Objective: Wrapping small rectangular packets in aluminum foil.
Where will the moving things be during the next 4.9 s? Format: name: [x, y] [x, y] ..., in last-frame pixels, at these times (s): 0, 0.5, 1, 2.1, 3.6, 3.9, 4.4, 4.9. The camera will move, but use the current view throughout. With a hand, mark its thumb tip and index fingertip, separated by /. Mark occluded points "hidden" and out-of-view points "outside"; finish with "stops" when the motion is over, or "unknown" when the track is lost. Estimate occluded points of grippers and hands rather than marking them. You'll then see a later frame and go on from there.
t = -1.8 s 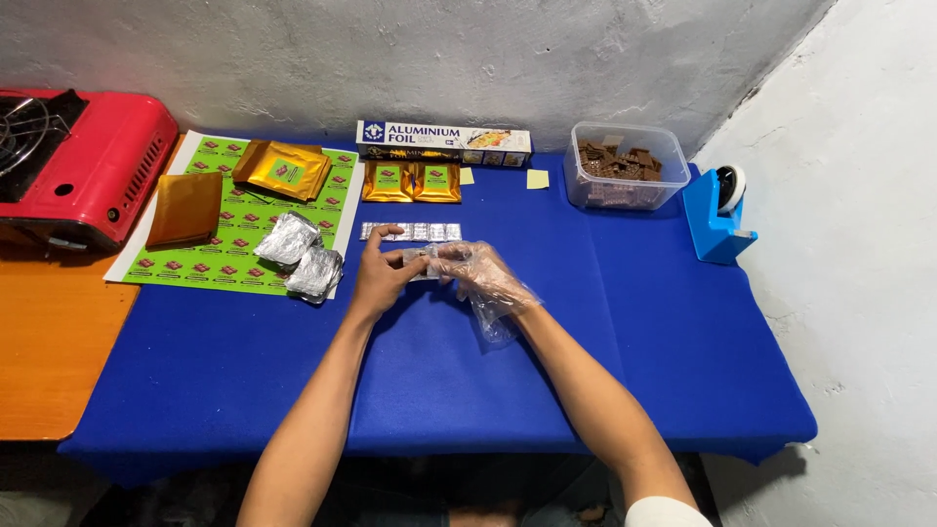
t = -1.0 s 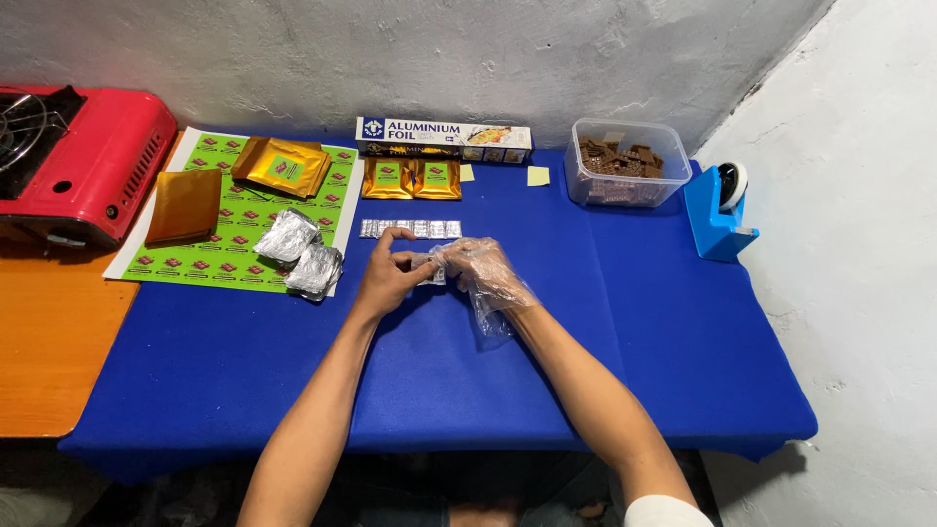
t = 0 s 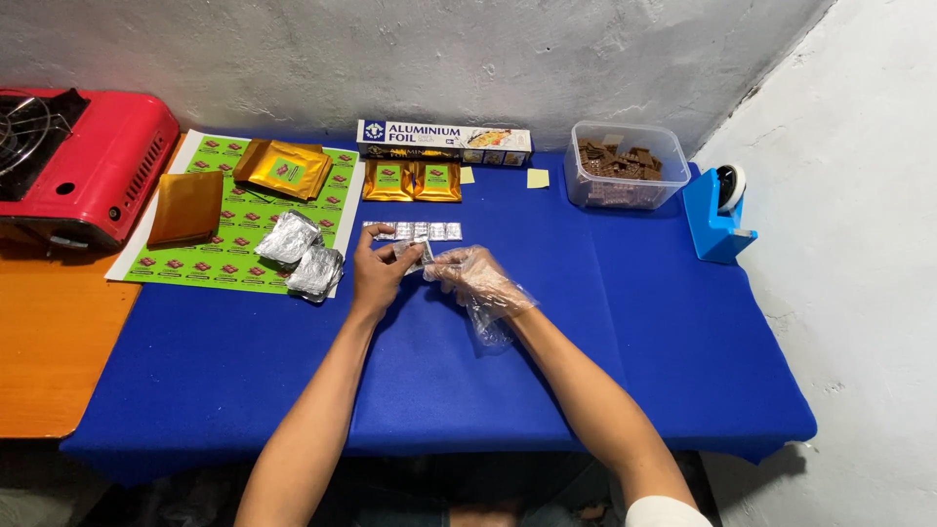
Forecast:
small foil-wrapped chocolate packet: [416, 255] [415, 252] [418, 256] [417, 255] [432, 269] stops
left hand: [425, 250]/[395, 229] [420, 245]/[390, 228] [426, 251]/[396, 231] [426, 250]/[396, 231] [438, 267]/[414, 239] [439, 266]/[415, 240] [441, 265]/[418, 241] [433, 260]/[407, 236]
right hand: [427, 268]/[433, 265] [426, 277]/[429, 279] [426, 266]/[434, 274] [432, 266]/[434, 268] [460, 239]/[457, 240] [443, 258]/[438, 255] [443, 252]/[440, 253] [439, 250]/[443, 252]

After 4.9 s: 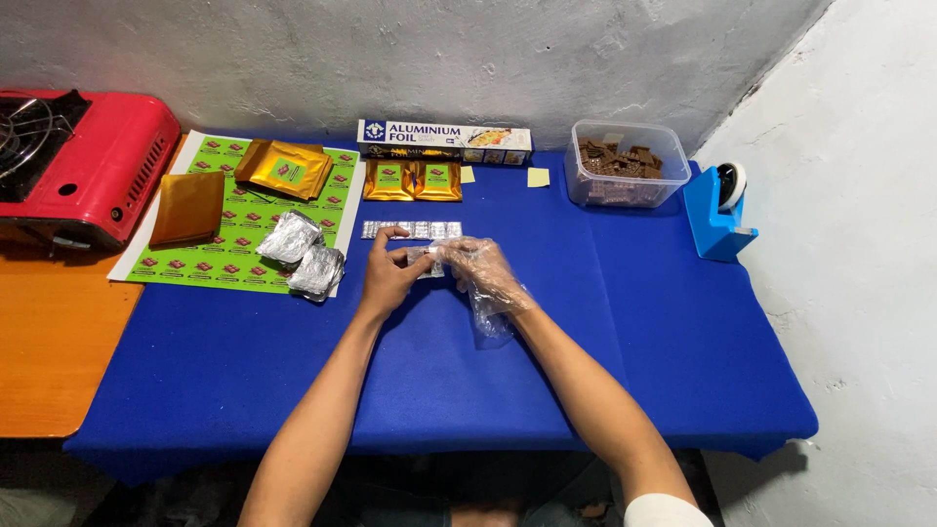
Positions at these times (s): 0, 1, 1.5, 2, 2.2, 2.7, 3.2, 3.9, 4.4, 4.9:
small foil-wrapped chocolate packet: [429, 263] [420, 255] [421, 255] [414, 252] [417, 252] [413, 252] [425, 262] [430, 259] stops
left hand: [433, 260]/[407, 235] [426, 250]/[398, 231] [429, 250]/[399, 230] [422, 246]/[392, 229] [426, 247]/[396, 230] [421, 247]/[393, 229] [429, 260]/[405, 235] [405, 250]/[403, 226] [427, 264]/[413, 242] [432, 267]/[411, 245]
right hand: [439, 249]/[443, 251] [434, 264]/[434, 261] [427, 268]/[437, 274] [432, 269]/[433, 266] [431, 268]/[432, 267] [435, 264]/[434, 267] [438, 264]/[438, 265] [441, 256]/[443, 262] [442, 262]/[441, 267] [438, 264]/[439, 269]

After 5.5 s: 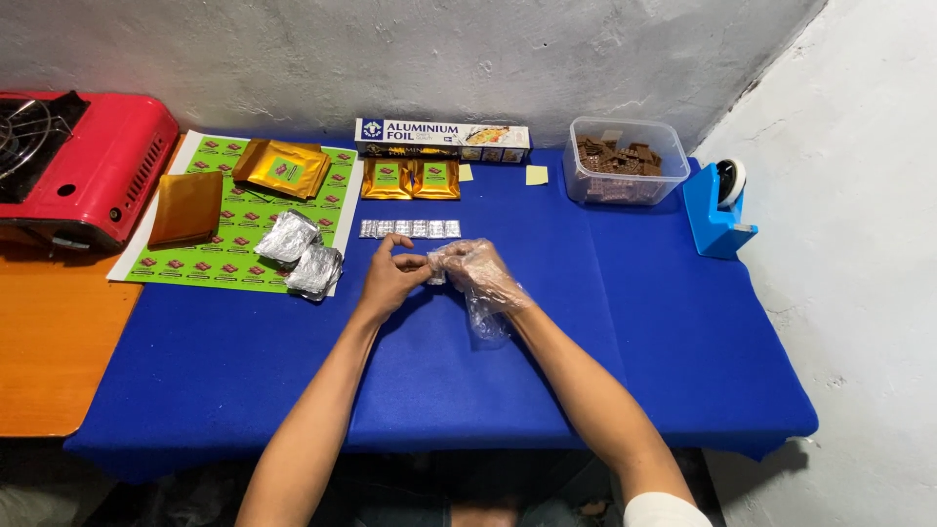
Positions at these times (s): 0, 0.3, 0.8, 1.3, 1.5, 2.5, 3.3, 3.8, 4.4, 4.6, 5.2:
small foil-wrapped chocolate packet: [436, 269] [441, 270] [440, 267] [441, 261] [439, 264] [438, 260] [420, 244] [430, 254] stops
left hand: [436, 270]/[412, 246] [443, 270]/[420, 247] [440, 270]/[423, 245] [445, 271]/[421, 246] [444, 276]/[420, 246] [439, 265]/[414, 243] [429, 252]/[413, 230] stops

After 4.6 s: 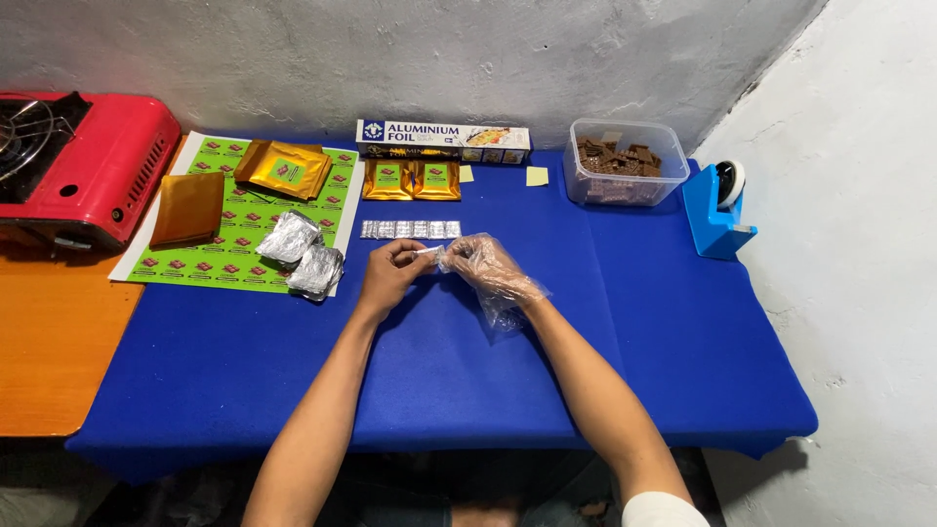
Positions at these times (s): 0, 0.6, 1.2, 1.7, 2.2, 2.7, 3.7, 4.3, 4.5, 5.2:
left hand: [437, 259]/[430, 250] [433, 255]/[426, 248] [427, 255]/[420, 247] [432, 257]/[426, 246] [430, 253]/[428, 247] [418, 249]/[419, 249] [422, 242]/[424, 261] [434, 260]/[432, 258] [438, 263]/[434, 260] [430, 254]/[432, 251]

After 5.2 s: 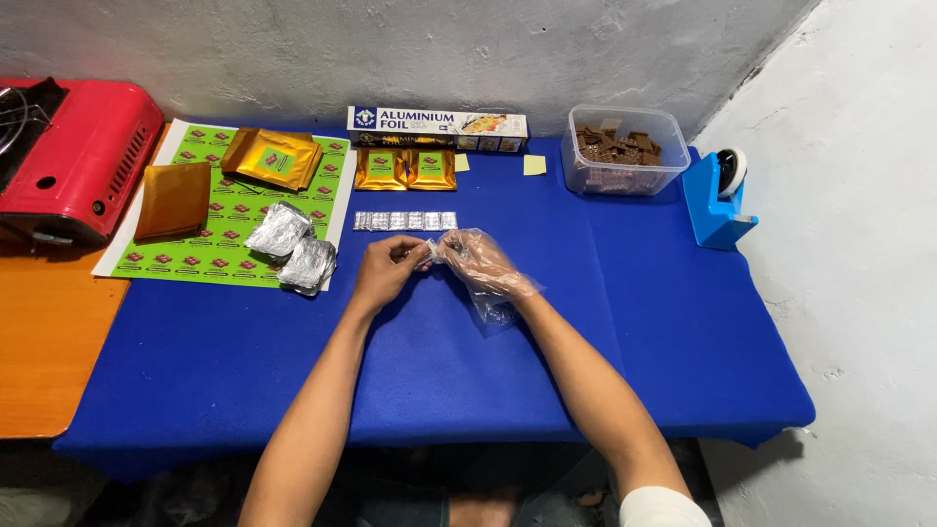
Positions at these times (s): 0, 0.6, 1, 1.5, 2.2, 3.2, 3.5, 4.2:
left hand: [425, 246]/[426, 242] [431, 253]/[432, 249] [431, 254]/[433, 251] [424, 246]/[424, 243] [434, 259]/[434, 252] [438, 254]/[436, 250] [437, 252]/[437, 249] [440, 261]/[442, 258]

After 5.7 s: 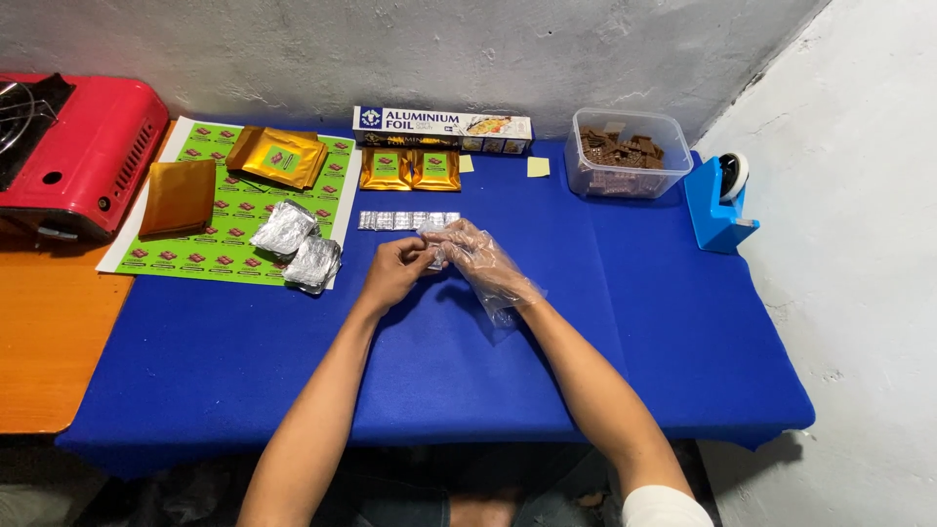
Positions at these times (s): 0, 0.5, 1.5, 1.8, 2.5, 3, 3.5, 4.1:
small foil-wrapped chocolate packet: [436, 256] [435, 252] [431, 247] [430, 248] [432, 250] [422, 239] [421, 240] [436, 246]
left hand: [439, 250]/[438, 251] [439, 244]/[438, 245] [430, 241]/[425, 238] [436, 242]/[432, 239] [436, 246]/[431, 244] [421, 229]/[417, 229] [424, 234]/[415, 217] [438, 254]/[429, 240]
right hand: [438, 244]/[429, 235] [439, 232]/[422, 233] [437, 224]/[424, 224] [450, 224]/[437, 215] [471, 204]/[415, 227] [439, 238]/[431, 226] [424, 247]/[428, 245] [439, 235]/[441, 232]

